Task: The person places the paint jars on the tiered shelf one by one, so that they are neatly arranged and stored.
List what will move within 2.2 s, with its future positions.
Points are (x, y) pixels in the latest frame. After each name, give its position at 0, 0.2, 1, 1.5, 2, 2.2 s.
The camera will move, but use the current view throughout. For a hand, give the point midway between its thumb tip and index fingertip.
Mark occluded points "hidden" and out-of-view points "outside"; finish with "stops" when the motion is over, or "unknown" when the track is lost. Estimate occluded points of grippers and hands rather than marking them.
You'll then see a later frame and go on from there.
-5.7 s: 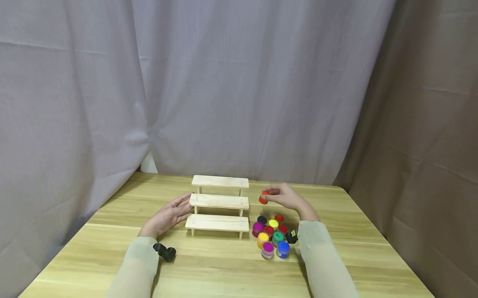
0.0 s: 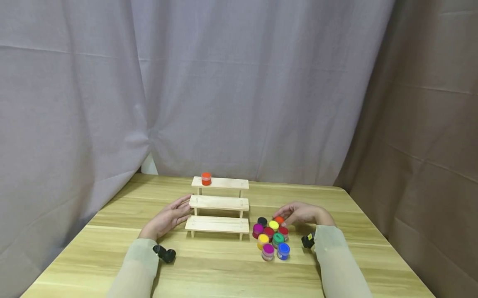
orange paint jar: (279, 221) (279, 220) (278, 218) (275, 210) (271, 205) (269, 200)
right hand: (286, 221) (286, 221) (284, 216) (282, 208) (278, 202) (275, 198)

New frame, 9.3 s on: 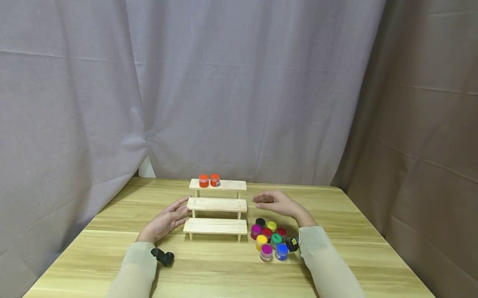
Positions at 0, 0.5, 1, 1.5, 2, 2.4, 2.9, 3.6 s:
black paint jar: (260, 223) (260, 222) (260, 222) (259, 221) (258, 222) (258, 220) (255, 211) (252, 204)
right hand: (263, 202) (268, 220) (267, 221) (267, 221) (266, 221) (266, 219) (263, 209) (260, 201)

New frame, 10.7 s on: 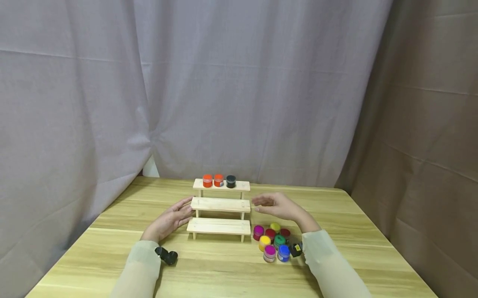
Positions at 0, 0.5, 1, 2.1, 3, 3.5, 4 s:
magenta paint jar: (258, 233) (258, 232) (258, 232) (259, 228) (261, 213) (258, 207) (255, 203)
right hand: (262, 204) (264, 226) (264, 229) (265, 226) (268, 211) (266, 206) (263, 202)

